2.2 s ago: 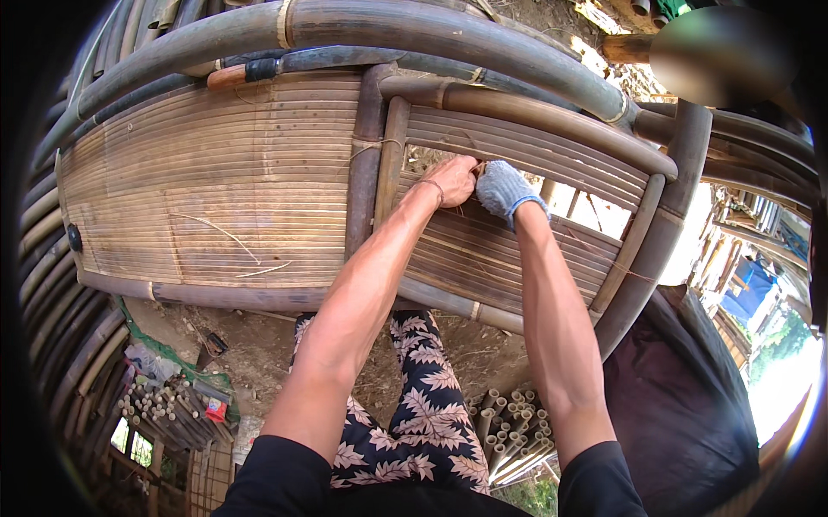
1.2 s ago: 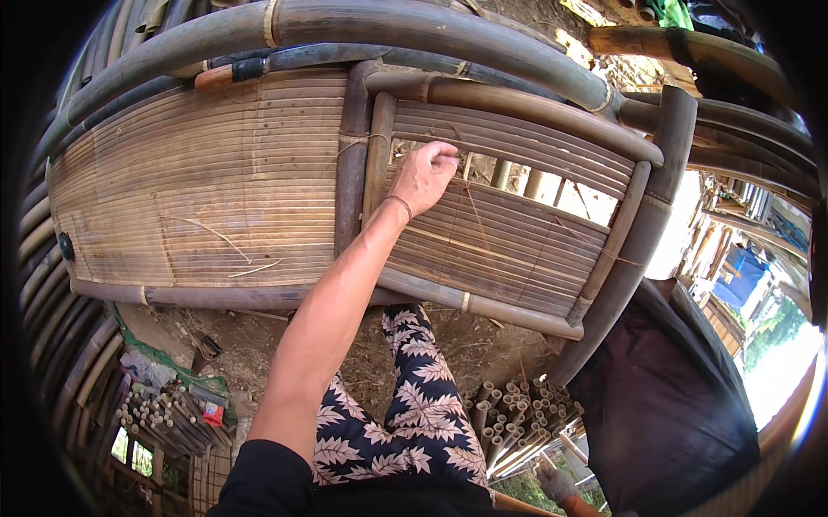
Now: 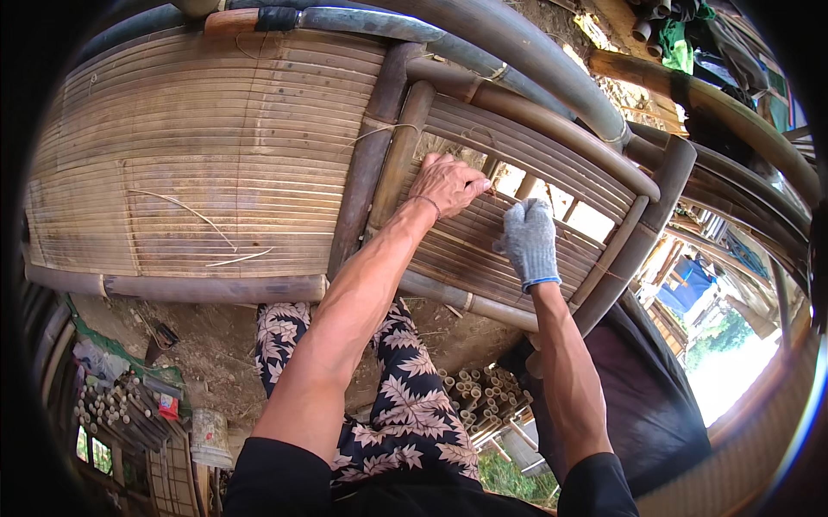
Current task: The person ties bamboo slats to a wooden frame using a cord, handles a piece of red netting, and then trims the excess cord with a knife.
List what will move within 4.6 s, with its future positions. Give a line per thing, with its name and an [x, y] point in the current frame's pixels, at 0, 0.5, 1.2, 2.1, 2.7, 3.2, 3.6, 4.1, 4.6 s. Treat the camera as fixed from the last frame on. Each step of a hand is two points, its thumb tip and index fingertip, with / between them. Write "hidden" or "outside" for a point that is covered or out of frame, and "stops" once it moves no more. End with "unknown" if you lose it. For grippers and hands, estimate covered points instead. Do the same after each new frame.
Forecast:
thin orange cord: [569, 243] [569, 243] [569, 243] [569, 243] [574, 255] [538, 196] [562, 239] [556, 297] [553, 235]
left hand: [487, 184]/[479, 184] [488, 184]/[480, 186] [482, 192]/[478, 186] [488, 197]/[498, 177] [563, 228]/[567, 224] [534, 200]/[531, 197] [564, 232]/[556, 237] [547, 203]/[538, 198] [539, 219]/[530, 213]
right hand: [515, 204]/[513, 217] [489, 204]/[501, 215] [595, 186]/[564, 199] [507, 340]/[501, 337] [617, 295]/[618, 283] [544, 210]/[543, 209] [564, 252]/[570, 245] [580, 446]/[575, 452] [558, 260]/[578, 251]

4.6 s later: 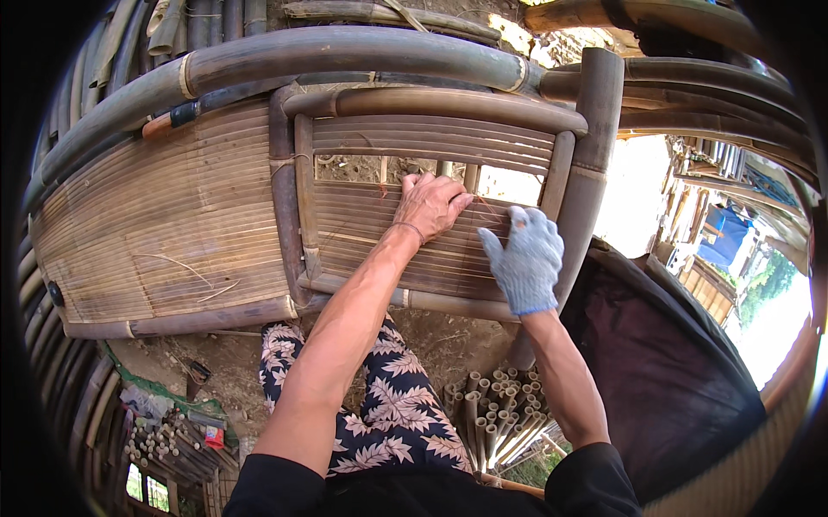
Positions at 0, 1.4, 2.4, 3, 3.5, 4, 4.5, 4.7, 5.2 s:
thin orange cord: [492, 211] [482, 208] [482, 208] [580, 256] [538, 229] [485, 166] [492, 220] [529, 256] [515, 252]
narrow bamboo slat: [433, 154] [428, 157] [422, 184] stops
left hand: [469, 198]/[463, 194] [446, 184]/[440, 155] [450, 185]/[432, 175] [467, 187]/[457, 187] [497, 193]/[494, 168] [456, 172]/[463, 167] [484, 215]/[484, 218] [468, 167]/[471, 166] [470, 186]/[462, 187]
right hand: [497, 236]/[520, 220] [553, 202]/[554, 186] [551, 192]/[550, 174] [622, 291]/[617, 285] [733, 325]/[741, 326] [473, 174]/[473, 175] [503, 270]/[504, 261] [586, 362]/[580, 365] [617, 405]/[630, 398]

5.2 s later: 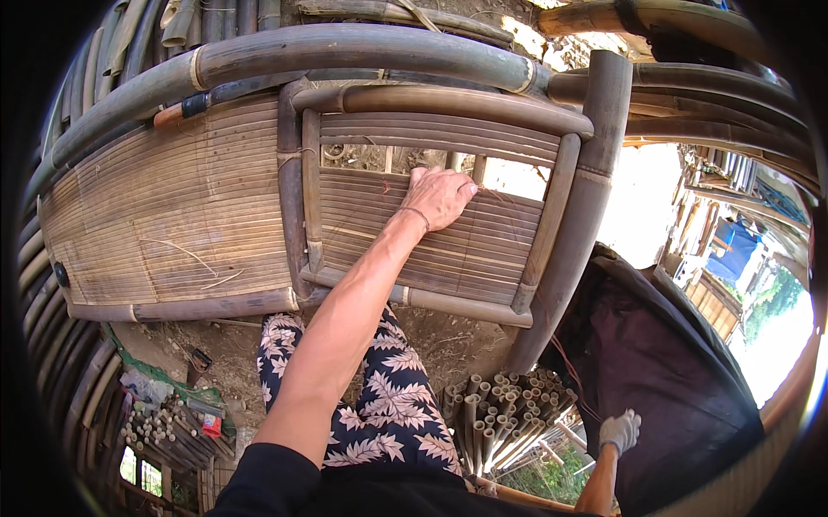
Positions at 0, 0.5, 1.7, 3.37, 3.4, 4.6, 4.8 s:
thin orange cord: [524, 258] [488, 189] [514, 203] [501, 197] [499, 193] [490, 187] [491, 186]
left hand: [481, 189]/[474, 189] [479, 181]/[475, 185] [502, 190]/[503, 192] [497, 197]/[496, 191] [496, 198]/[496, 192] [486, 186]/[487, 182] [486, 186]/[487, 180]
right hand: [615, 423]/[630, 417] [492, 186]/[506, 181] [550, 211]/[551, 153] [494, 209]/[500, 211] [499, 203]/[502, 207] [494, 191]/[499, 193] [496, 190]/[500, 189]

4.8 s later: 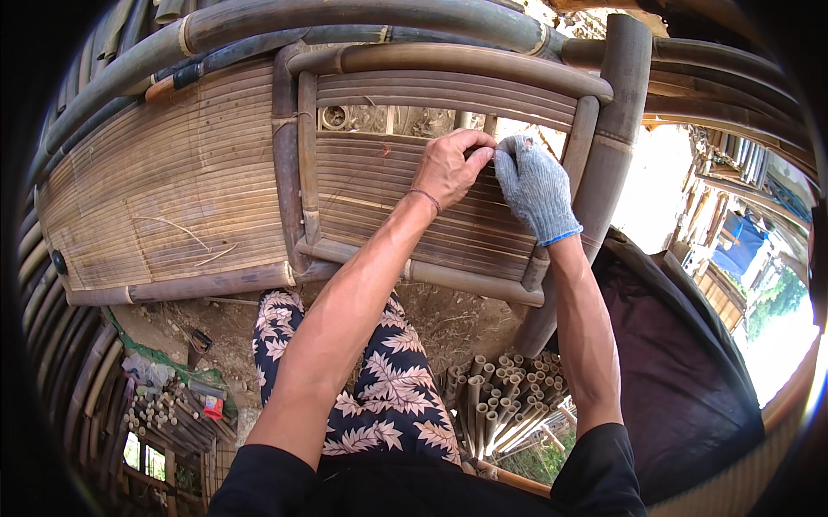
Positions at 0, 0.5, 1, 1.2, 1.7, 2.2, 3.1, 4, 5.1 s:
thin orange cord: [495, 149] [495, 148] [493, 150] [493, 153] [514, 155] [510, 157] [518, 168] [514, 179] [527, 174]
left hand: [490, 149]/[490, 143] [490, 146]/[487, 144] [489, 150]/[484, 153] [489, 150]/[484, 153] [502, 158]/[511, 145] [506, 162]/[507, 156] [506, 165]/[505, 154] [491, 139]/[488, 139] [480, 146]/[477, 142]
right hand: [501, 154]/[505, 153] [500, 162]/[502, 150] [499, 161]/[501, 155] [499, 160]/[504, 160] [513, 159]/[515, 159] [516, 158]/[518, 162] [536, 170]/[526, 183] [534, 233]/[569, 202] [640, 225]/[631, 236]

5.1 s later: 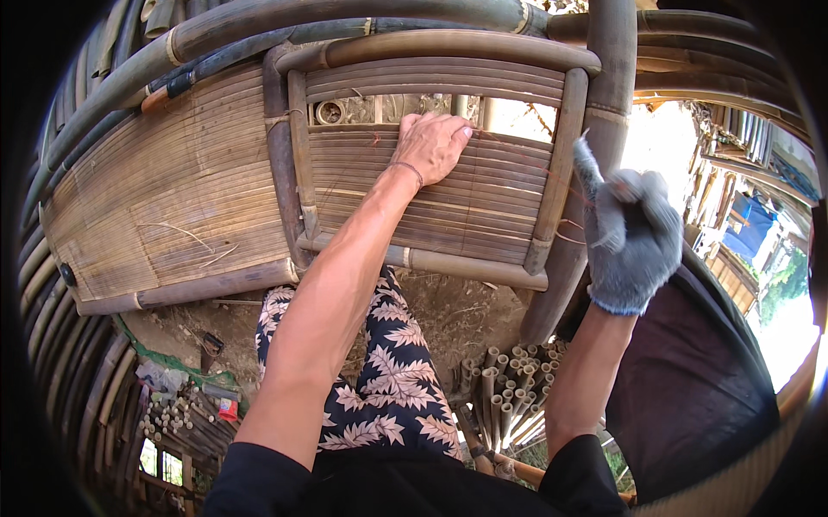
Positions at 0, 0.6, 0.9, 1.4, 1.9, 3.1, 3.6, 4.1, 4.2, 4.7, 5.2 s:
thin orange cord: [375, 140] [375, 140] [389, 160] [414, 197] [372, 142] [415, 102] [376, 98] [381, 167] [386, 177] [400, 223] [492, 199]
thin orange cord: [517, 155] [513, 201] [530, 204] [535, 177] stops
left hand: [468, 130]/[466, 127] [469, 143]/[465, 141] [439, 130]/[420, 106] [443, 312]/[444, 310] [344, 104]/[332, 84] [400, 123]/[408, 112] [362, 110]/[369, 117] [467, 447]/[465, 439] [478, 458]/[475, 451] [474, 487]/[474, 481] [389, 136]/[376, 129]
right hand: [636, 195]/[627, 209] [537, 297]/[542, 291] [601, 266]/[593, 263] [441, 228]/[444, 214] [655, 152]/[652, 145] [414, 123]/[419, 124] [404, 120]/[414, 107] [393, 185]/[401, 193] [386, 168]/[388, 178] [436, 339]/[446, 357] [650, 339]/[631, 356]

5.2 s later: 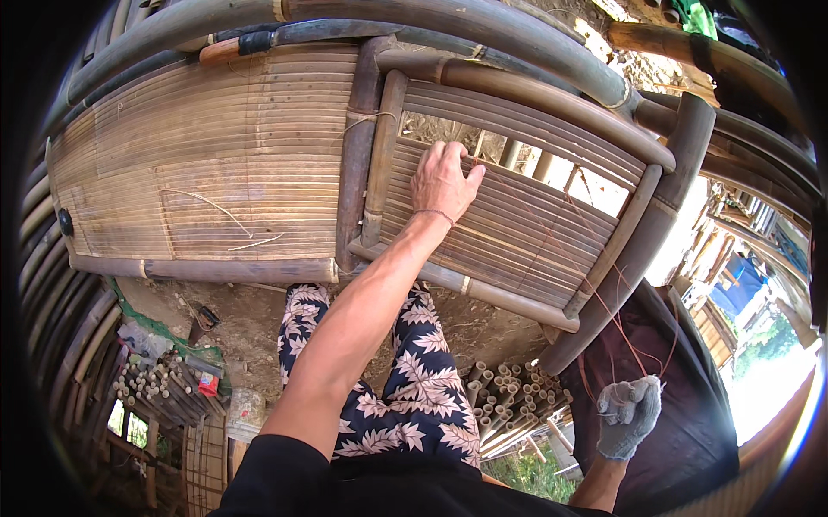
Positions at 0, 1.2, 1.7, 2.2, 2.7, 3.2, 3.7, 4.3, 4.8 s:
thin orange cord: [569, 258] [509, 234] [500, 246] [488, 249] [461, 170] [488, 173] [491, 160] [497, 198] [481, 167]
left hand: [473, 165]/[462, 154] [469, 165]/[458, 165] [456, 177]/[451, 171] [456, 158]/[445, 173] [452, 144]/[453, 130] [473, 162]/[473, 153] [480, 167]/[478, 163] [473, 167]/[471, 158] [468, 165]/[457, 135]
right hand: [655, 386]/[639, 397] [550, 368]/[535, 376] [531, 367]/[518, 373] [526, 371]/[511, 377] [528, 347]/[551, 328] [488, 182]/[499, 192] [615, 152]/[572, 150] [519, 241]/[518, 255] [550, 160]/[558, 148]

